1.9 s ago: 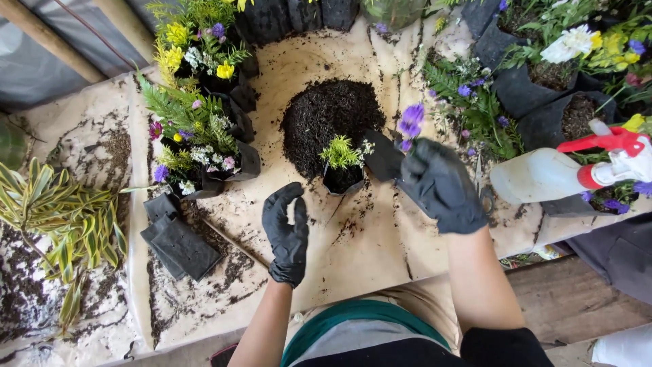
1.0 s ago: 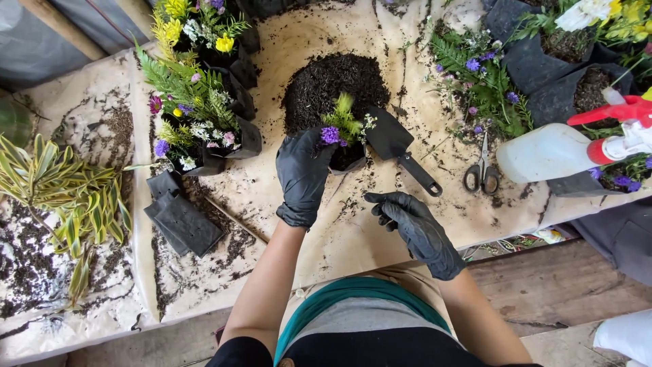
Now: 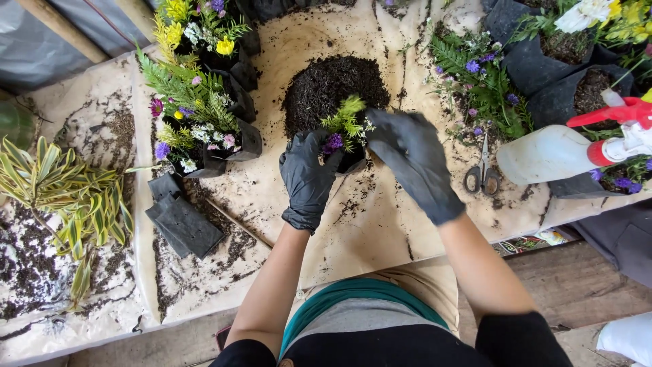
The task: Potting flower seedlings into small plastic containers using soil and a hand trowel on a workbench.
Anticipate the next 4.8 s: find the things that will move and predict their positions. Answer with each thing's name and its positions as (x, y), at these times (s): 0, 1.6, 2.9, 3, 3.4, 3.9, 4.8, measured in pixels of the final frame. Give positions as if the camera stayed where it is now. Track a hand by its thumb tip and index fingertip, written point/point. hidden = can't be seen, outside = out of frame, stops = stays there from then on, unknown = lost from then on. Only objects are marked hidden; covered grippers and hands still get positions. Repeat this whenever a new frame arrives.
left hand: (340, 152)/(328, 134) (336, 181)/(327, 162) (345, 177)/(329, 166) (347, 174)/(331, 162) (353, 169)/(333, 161) (348, 170)/(335, 163) (366, 190)/(369, 187)
right hand: (366, 146)/(370, 119) (413, 135)/(403, 118) (370, 184)/(375, 166) (370, 180)/(374, 164) (366, 172)/(369, 152) (357, 170)/(342, 157) (349, 191)/(353, 162)

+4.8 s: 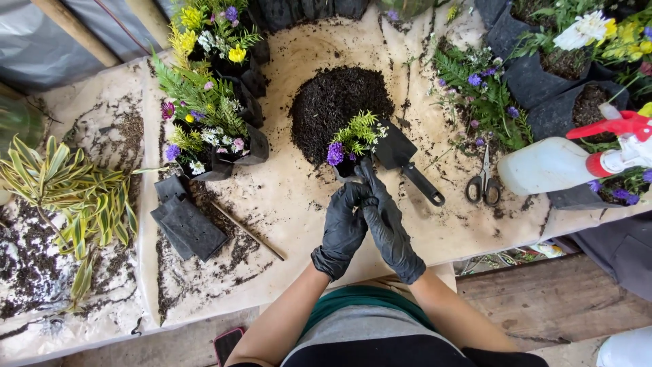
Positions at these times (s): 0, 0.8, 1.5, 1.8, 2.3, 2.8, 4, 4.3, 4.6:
small white flower sprig: hidden hidden hidden hidden (477, 56) (488, 26) (385, 128) (381, 133) (386, 136)
left hand: (371, 198)/(374, 196) (376, 228)/(384, 223) (293, 138)/(298, 139) (296, 141)/(301, 141) (298, 140)/(302, 141) (301, 142)/(301, 141) stops
right hand: (354, 199)/(358, 171) (357, 222)/(355, 201) (425, 136)/(423, 123) (472, 55)/(475, 36) (484, 68)/(488, 75) (489, 34)/(501, 33) (406, 143)/(409, 127) (371, 147)/(375, 147) (381, 147)/(386, 151)

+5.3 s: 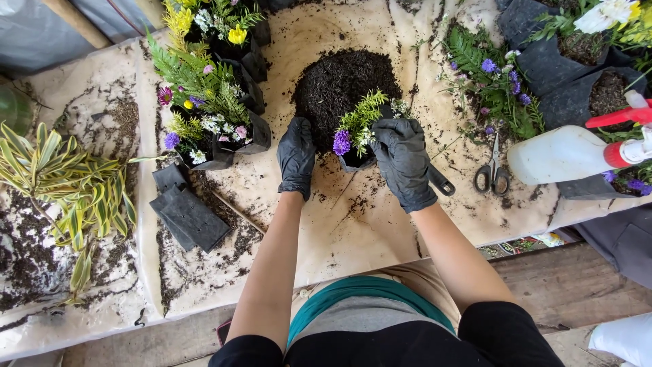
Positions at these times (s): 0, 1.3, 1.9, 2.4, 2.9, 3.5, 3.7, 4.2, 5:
black hand trowel: (433, 173) (433, 173) (433, 173) (433, 173) (411, 149) (408, 156) (422, 140) (416, 140) (416, 140)
white spray bottle with red trigger: (581, 154) (581, 154) (581, 154) (581, 154) (581, 154) (581, 154) (581, 154) (581, 154) (567, 175)
small white flower sprig: (399, 107) (399, 111) (445, 78) (451, 76) stops
right hand: (366, 134)/(373, 126) (399, 122)/(406, 111) (433, 94)/(446, 66) (380, 110)/(379, 94) (416, 164)/(427, 150) (408, 171)/(425, 146) (416, 159)/(436, 135) (585, 177)/(602, 183) (582, 136)/(578, 114)

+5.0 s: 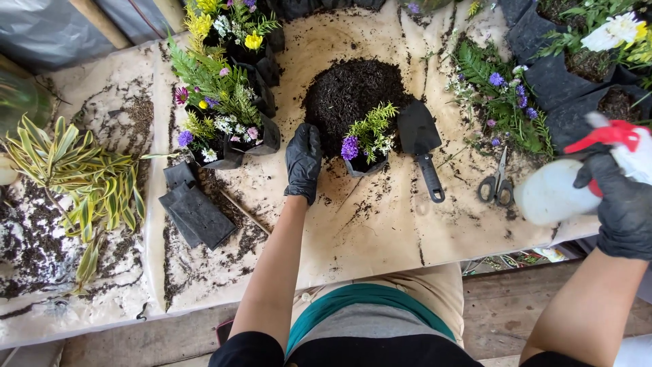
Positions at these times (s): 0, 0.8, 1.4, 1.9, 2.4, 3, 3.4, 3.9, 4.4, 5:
purple flower sprig: (349, 148) (349, 148) (349, 148) (349, 148) (349, 148) (349, 148) (349, 148) (349, 148) (346, 167) (237, 174)
small black pot with green seedling: (367, 159) (367, 159) (367, 159) (367, 159) (367, 159) (367, 159) (367, 159) (365, 158) (358, 179) (260, 178)
white spray bottle with red trigger: (576, 188) (461, 195) (458, 191) (455, 192) (585, 208) (589, 176) stops
left hand: (312, 130)/(315, 132) (313, 129)/(315, 130) (314, 129)/(316, 129) (312, 129)/(316, 129) (310, 130)/(315, 133) (312, 178)/(314, 170) (315, 187)/(313, 174) (362, 184)/(343, 154) (366, 186)/(339, 158) (282, 189)/(250, 172)
right hand: (591, 148)/(588, 127) (422, 145)/(434, 133) (416, 141)/(433, 125) (425, 152)/(446, 132) (636, 149)/(617, 153) (619, 193)/outside (405, 185)/(425, 152) (404, 160)/(389, 159) (365, 184)/(369, 161) (282, 210)/(288, 174)

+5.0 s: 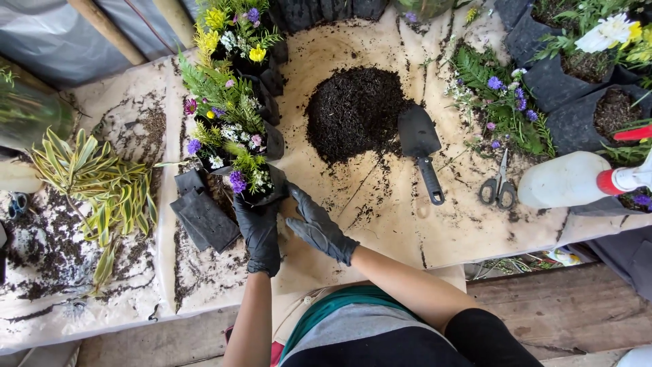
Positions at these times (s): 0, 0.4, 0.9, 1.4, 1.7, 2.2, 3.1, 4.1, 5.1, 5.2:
purple flower sprig: (237, 181) (228, 172) stops
small black pot with green seedling: (260, 186) (254, 175) stops
black hand trowel: (423, 154) (423, 154) (423, 153) (449, 118) (434, 127) (431, 156) (422, 110) (370, 197) (394, 186) (398, 189)
pile of dark soil: (356, 112) (356, 112) (356, 112) (356, 112) (356, 112) (356, 112) (359, 116) (355, 94) stops
left hand: (282, 196)/(251, 179) (273, 185)/(242, 172) (262, 207)/(238, 200) (268, 131)/(282, 106) (309, 99)/(314, 86) (292, 103)/(306, 83) (320, 83)/(319, 76) (301, 154)/(300, 132) (304, 102)/(300, 77) (308, 102)/(304, 78)
right hand: (280, 216)/(287, 181) (367, 220)/(359, 200) (413, 180)/(427, 144) (481, 130)/(462, 105) (452, 120)/(427, 130) (432, 172)/(437, 170) (419, 116)/(422, 111) (386, 214)/(378, 186) (404, 190)/(400, 180) (407, 189)/(405, 184)

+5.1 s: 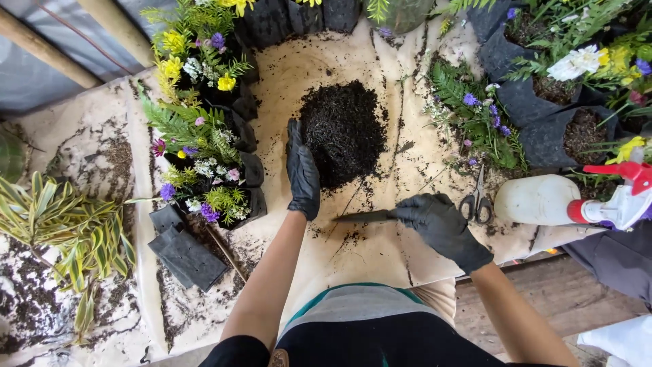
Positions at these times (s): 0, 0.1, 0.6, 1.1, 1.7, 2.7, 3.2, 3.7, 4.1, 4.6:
black hand trowel: (383, 215) (387, 216) (387, 168) (402, 157) (384, 168) (385, 132) (364, 146) (359, 218) (364, 176) (401, 132)
left hand: (287, 140)/(281, 121) (291, 137)/(286, 119) (295, 132)/(289, 118) (302, 132)/(289, 119) (311, 137)/(297, 120) (312, 143)/(301, 117) (308, 137)/(302, 107) (269, 137)/(299, 111) (270, 145)/(301, 121) (292, 110)/(299, 90)
right hand: (392, 215)/(388, 205) (395, 212)/(393, 206) (400, 156)/(398, 158) (411, 172)/(411, 154) (396, 183)/(382, 179) (397, 130)/(391, 149) (374, 164)/(373, 150) (380, 219)/(368, 203) (391, 167)/(392, 169) (418, 137)/(413, 134)

